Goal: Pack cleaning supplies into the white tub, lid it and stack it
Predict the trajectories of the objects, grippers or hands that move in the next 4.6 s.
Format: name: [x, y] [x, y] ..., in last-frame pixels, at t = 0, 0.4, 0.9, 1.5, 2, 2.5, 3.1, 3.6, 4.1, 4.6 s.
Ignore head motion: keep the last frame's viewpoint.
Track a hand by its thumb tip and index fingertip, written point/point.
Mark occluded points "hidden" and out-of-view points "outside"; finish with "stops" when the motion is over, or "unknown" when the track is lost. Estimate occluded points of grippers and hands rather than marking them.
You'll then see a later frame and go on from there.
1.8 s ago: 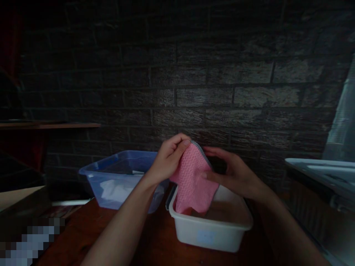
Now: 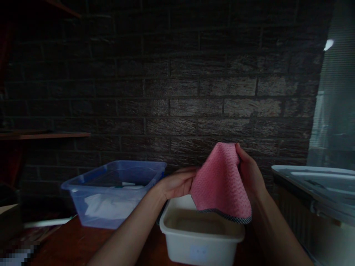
pink cloth with grey trim: [221, 183] [200, 167] [198, 166] [189, 176] [184, 198] [210, 192] [196, 170] [197, 168] [188, 197] [207, 191]
left hand: [203, 174]/[208, 173] [174, 152]/[173, 144] [172, 153]/[171, 144] [169, 148]/[169, 151] [200, 166]/[202, 167] [201, 188]/[202, 186] [173, 155]/[177, 153] [174, 149]/[173, 152] [200, 168]/[199, 171] [195, 168]/[191, 166]
right hand: [234, 143]/[225, 150] [235, 145]/[231, 155] [223, 152]/[227, 142] [204, 170]/[212, 188] [194, 179]/[195, 154] [216, 152]/[220, 160] [222, 155]/[222, 155] [227, 149]/[227, 154] [193, 183]/[191, 165] [208, 161]/[207, 165]

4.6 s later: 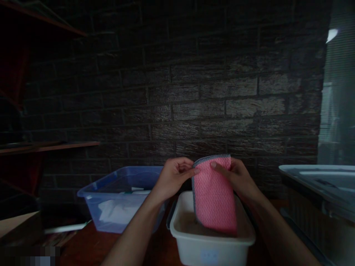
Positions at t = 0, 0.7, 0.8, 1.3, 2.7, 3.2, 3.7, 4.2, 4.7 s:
pink cloth with grey trim: [214, 194] [207, 202] [208, 203] [205, 195] [220, 190] [223, 181] [225, 194] [213, 203] [208, 194]
left hand: [201, 172]/[197, 170] [203, 178]/[199, 177] [205, 179]/[202, 178] [193, 160]/[191, 166] [210, 180]/[208, 186] [206, 186]/[202, 187] [211, 189]/[212, 178] [205, 173]/[203, 174] [193, 163]/[192, 167]
right hand: [214, 164]/[212, 168] [211, 172]/[209, 176] [210, 173]/[208, 177] [205, 177]/[200, 168] [233, 150]/[231, 151] [241, 146]/[239, 147] [216, 163]/[215, 164] [210, 170]/[210, 173] [204, 188]/[199, 179]

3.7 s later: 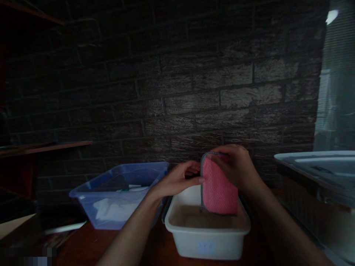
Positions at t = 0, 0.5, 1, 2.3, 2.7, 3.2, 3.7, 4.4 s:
pink cloth with grey trim: [219, 186] [207, 196] [201, 187] [198, 160] [195, 159] [197, 171] [204, 208] [216, 265]
left hand: [205, 182]/[206, 171] [198, 166]/[196, 167] [185, 157]/[184, 161] [168, 151]/[171, 157] [166, 148]/[168, 157] [175, 156]/[174, 165] [194, 189]/[192, 195] [189, 235]/[204, 228]
right hand: [209, 156]/[209, 157] [203, 163]/[203, 167] [197, 182]/[193, 173] [226, 143]/[223, 154] [226, 145]/[224, 159] [222, 157]/[222, 165] [216, 189]/[216, 191] [241, 232]/[222, 222]

